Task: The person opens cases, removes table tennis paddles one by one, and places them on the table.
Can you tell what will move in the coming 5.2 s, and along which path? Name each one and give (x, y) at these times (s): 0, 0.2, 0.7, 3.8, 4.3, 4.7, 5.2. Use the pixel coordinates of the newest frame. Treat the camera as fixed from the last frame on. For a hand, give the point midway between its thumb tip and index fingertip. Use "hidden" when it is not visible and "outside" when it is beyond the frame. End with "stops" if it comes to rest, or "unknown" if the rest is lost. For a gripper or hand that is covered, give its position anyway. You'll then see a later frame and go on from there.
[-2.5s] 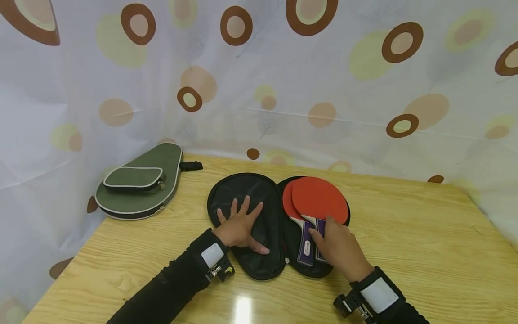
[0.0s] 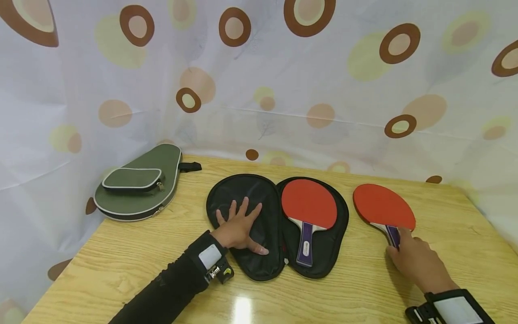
red table tennis paddle: (385, 212) (387, 212) (397, 210) (462, 210) stops
right hand: (395, 236) (397, 236) (412, 234) (437, 215) (318, 223) (307, 234) (315, 234)

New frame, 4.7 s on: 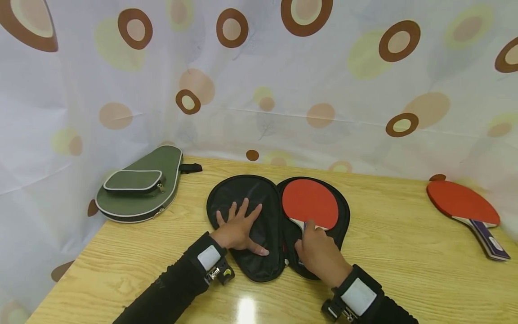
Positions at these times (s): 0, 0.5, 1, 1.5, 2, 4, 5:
red table tennis paddle: (310, 211) (313, 211) (368, 186) (389, 203) (392, 207) (407, 203) (407, 203)
right hand: (308, 234) (316, 235) (370, 208) (393, 220) (395, 223) (404, 218) (317, 242)

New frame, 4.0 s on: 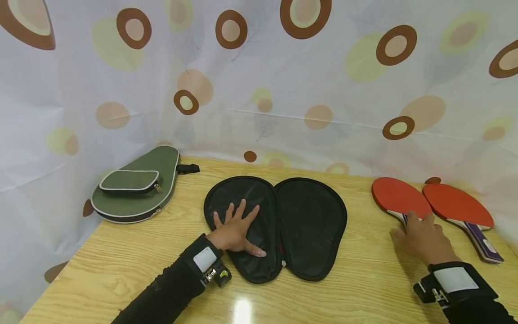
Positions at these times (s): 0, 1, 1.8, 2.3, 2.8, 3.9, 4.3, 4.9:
maroon paddle case with black lining: hidden (277, 228) (288, 220) (294, 210) (291, 216) (292, 220) (293, 221) (301, 223)
right hand: (400, 221) (313, 243) (310, 243) (306, 246) (313, 247) (309, 224) (307, 227) (311, 232)

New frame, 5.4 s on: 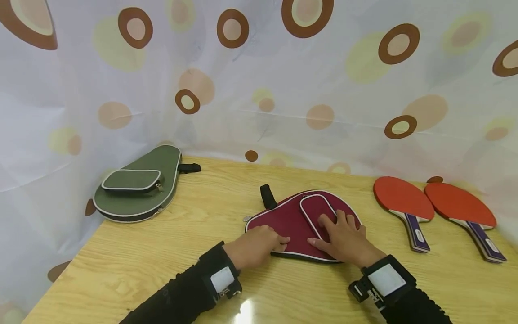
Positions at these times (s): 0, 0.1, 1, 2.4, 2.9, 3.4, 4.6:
left hand: (288, 245) (288, 243) (277, 234) (253, 205) (247, 224) (263, 243) (269, 231)
right hand: (318, 232) (319, 233) (316, 232) (305, 228) (305, 228) (304, 228) (298, 227)

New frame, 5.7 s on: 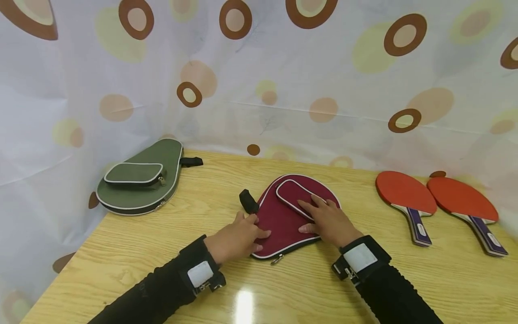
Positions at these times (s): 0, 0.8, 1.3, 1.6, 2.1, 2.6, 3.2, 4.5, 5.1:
left hand: (272, 239) (286, 246) (292, 243) (294, 241) (296, 238) (299, 245) (297, 254) (273, 247) (267, 237)
right hand: (303, 213) (302, 210) (306, 210) (312, 245) (305, 268) (309, 257) (314, 248) (340, 244) (338, 242)

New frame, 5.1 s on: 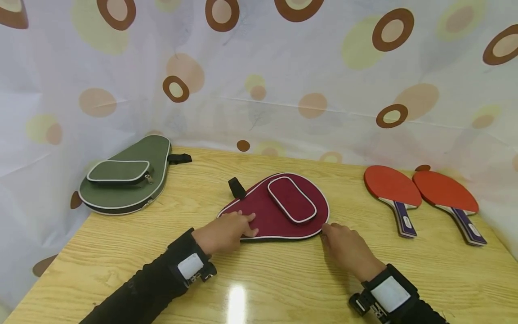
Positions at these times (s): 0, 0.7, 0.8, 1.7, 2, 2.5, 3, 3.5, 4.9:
maroon paddle case with black lining: (280, 209) (271, 210) (270, 210) (269, 211) (269, 212) (267, 213) (270, 214) (269, 214) (268, 209)
left hand: (257, 233) (284, 235) (288, 235) (294, 236) (290, 238) (279, 245) (272, 246) (302, 238) (296, 246)
right hand: (327, 236) (315, 248) (313, 250) (309, 251) (311, 250) (323, 244) (326, 240) (323, 242) (318, 247)

